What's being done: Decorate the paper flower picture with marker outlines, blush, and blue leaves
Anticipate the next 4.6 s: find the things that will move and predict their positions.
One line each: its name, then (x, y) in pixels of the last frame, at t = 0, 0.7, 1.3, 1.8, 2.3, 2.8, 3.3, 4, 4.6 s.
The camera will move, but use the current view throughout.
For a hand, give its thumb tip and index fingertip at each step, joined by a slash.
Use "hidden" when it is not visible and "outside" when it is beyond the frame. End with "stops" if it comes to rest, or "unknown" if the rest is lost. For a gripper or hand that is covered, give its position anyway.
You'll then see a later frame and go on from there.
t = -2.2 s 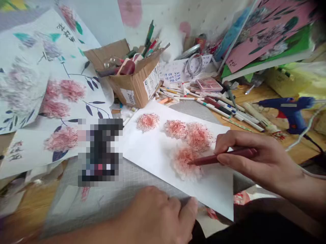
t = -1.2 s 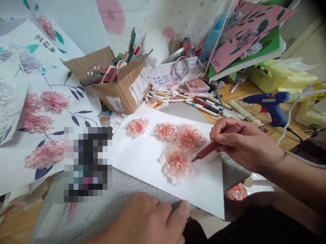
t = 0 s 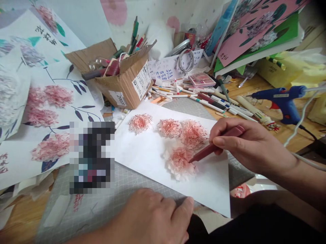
dark red marker: (216, 144) (215, 152) (213, 153) (204, 156) (209, 154) (204, 156) (204, 160) (210, 161) (214, 164)
left hand: (178, 229)/(189, 202) (180, 233)/(188, 203) (179, 229)/(188, 201) (181, 225)/(185, 204) (177, 227)/(186, 209) (177, 226)/(188, 205) (179, 228)/(187, 206) (176, 230)/(187, 209) (180, 225)/(187, 203)
right hand: (211, 142)/(215, 146) (210, 152)/(215, 154) (209, 152)/(214, 153) (201, 160)/(205, 157) (200, 153)/(207, 157) (195, 158)/(201, 159) (199, 162)/(204, 161) (205, 169)/(206, 165) (208, 170)/(209, 167)

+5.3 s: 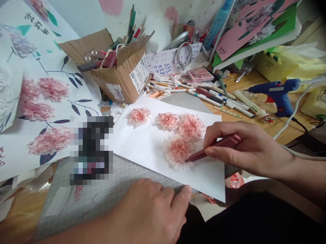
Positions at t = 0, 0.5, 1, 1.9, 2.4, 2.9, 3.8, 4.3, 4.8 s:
dark red marker: (212, 149) (219, 149) (217, 151) (218, 154) (214, 158) (217, 153) (206, 155) (205, 157) (198, 155)
right hand: (207, 153)/(211, 154) (208, 153)/(211, 154) (208, 155)/(210, 158) (209, 157)/(211, 160) (210, 166)/(210, 166) (210, 158)/(211, 160) (204, 166)/(201, 163) (199, 166)/(197, 165) (190, 160)/(190, 161)

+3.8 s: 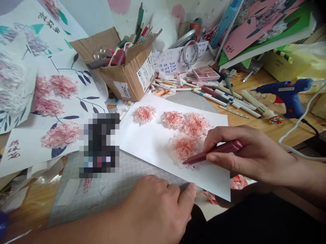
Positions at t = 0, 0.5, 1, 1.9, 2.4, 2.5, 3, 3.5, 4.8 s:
dark red marker: (212, 153) (212, 154) (205, 153) (195, 146) (195, 143) (195, 142) (194, 144) (194, 135) (191, 133)
left hand: (184, 212)/(191, 187) (180, 209)/(189, 191) (180, 209)/(189, 190) (181, 207)/(187, 193) (181, 207)/(187, 194) (181, 206)/(187, 194) (179, 205)/(188, 191) (182, 202)/(186, 195) (178, 196)/(184, 195)
right hand: (210, 164)/(208, 161) (205, 164)/(203, 162) (197, 157)/(196, 158) (187, 151)/(190, 151) (187, 144)/(192, 146) (187, 145)/(191, 147) (185, 147)/(189, 149) (186, 139)/(190, 141) (186, 136)/(190, 138)

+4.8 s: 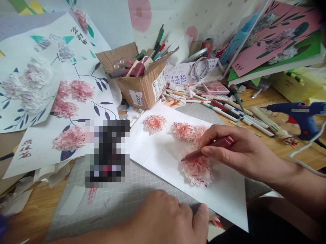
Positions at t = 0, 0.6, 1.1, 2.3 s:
dark red marker: (207, 149) (206, 142) stops
right hand: (201, 152)/(205, 153) (201, 141)/(203, 144) (199, 145)/(204, 147) (199, 145)/(204, 147)

